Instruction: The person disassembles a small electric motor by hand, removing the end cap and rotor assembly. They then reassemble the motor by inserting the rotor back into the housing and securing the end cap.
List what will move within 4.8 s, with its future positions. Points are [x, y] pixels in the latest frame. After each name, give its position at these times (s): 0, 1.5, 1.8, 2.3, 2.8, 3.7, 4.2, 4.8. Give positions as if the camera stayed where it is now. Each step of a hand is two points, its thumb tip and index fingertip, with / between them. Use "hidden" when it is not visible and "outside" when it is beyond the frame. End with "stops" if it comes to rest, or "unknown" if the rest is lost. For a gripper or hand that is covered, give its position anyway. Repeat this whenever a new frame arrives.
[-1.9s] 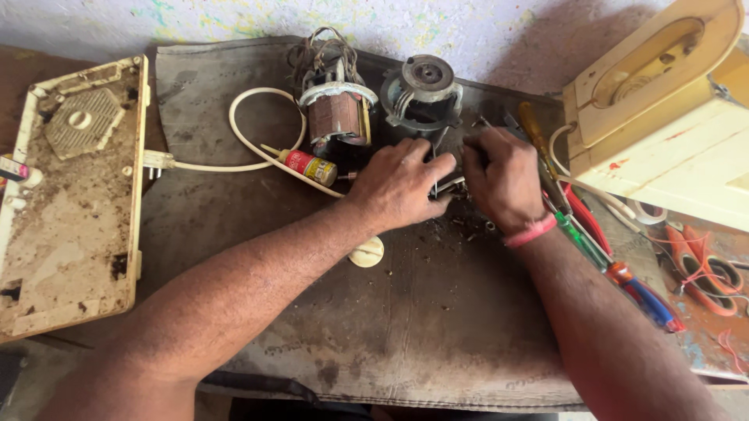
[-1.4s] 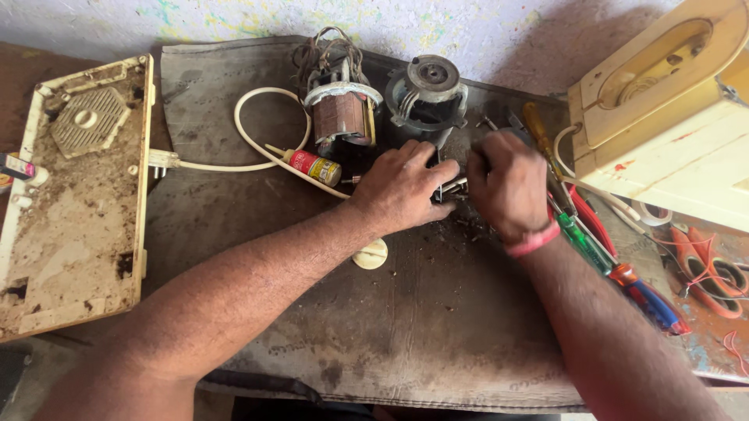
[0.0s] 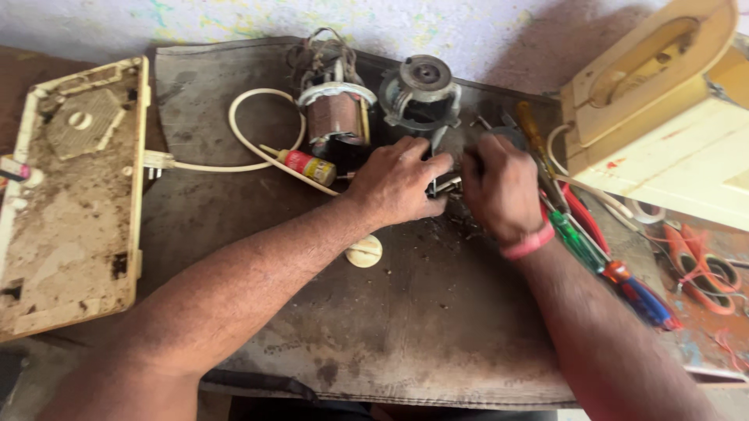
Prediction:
motor rotor with steel shaft: [433, 186] [433, 185] [429, 187] [429, 187] [431, 187] [431, 176] stops
small piece of sandpaper: [473, 158] [472, 163] [468, 148] [467, 142] [471, 146] [493, 143] [496, 148] [490, 153]
left hand: [442, 203]/[442, 162] [437, 203]/[438, 152] [435, 202]/[436, 156] [435, 201]/[436, 157] [435, 203]/[437, 155] [435, 204]/[436, 143] [439, 197]/[427, 136] [445, 193]/[418, 144]
right hand: [468, 159]/[474, 158] [468, 162]/[478, 162] [464, 140]/[474, 141] [466, 135]/[475, 137] [467, 142]/[477, 143] [486, 132]/[495, 127] [490, 150]/[498, 130] [476, 155]/[479, 141]

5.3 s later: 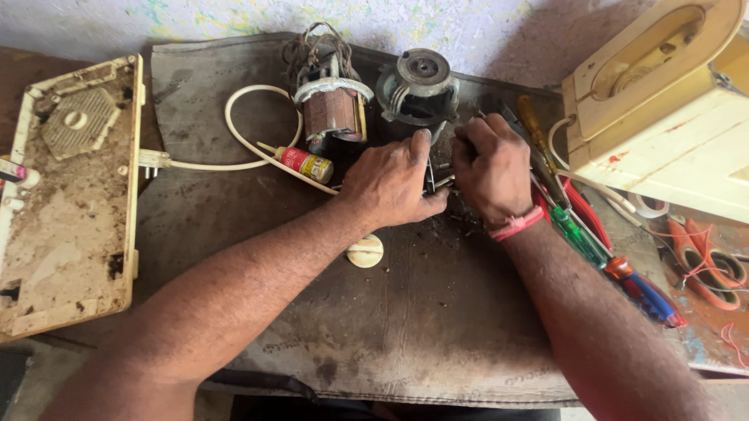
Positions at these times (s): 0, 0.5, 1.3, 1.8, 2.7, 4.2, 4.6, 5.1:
small piece of sandpaper: [466, 146] [465, 151] [467, 148] [498, 131] [475, 160] [466, 163] [476, 155] [489, 145]
right hand: [460, 141]/[463, 134] [459, 150]/[462, 143] [456, 144]/[461, 139] [513, 153]/[505, 120] [460, 156]/[467, 148] [458, 161]/[467, 156] [495, 124]/[501, 128] [484, 148]/[483, 140]

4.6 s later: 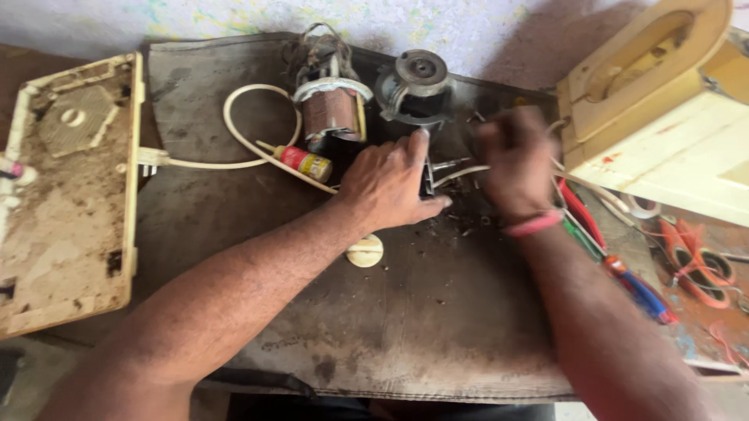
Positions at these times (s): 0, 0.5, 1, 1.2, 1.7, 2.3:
small piece of sandpaper: [478, 155] [491, 146] [482, 153] [478, 155] [469, 156] [467, 147]
left hand: [441, 202]/[415, 135] [447, 183]/[417, 142] [444, 187]/[406, 151] stops
right hand: [497, 125]/[503, 128] [486, 148]/[485, 141] [469, 154]/[477, 153] [467, 150]/[476, 150] [464, 150]/[472, 147] [465, 144]/[471, 142]

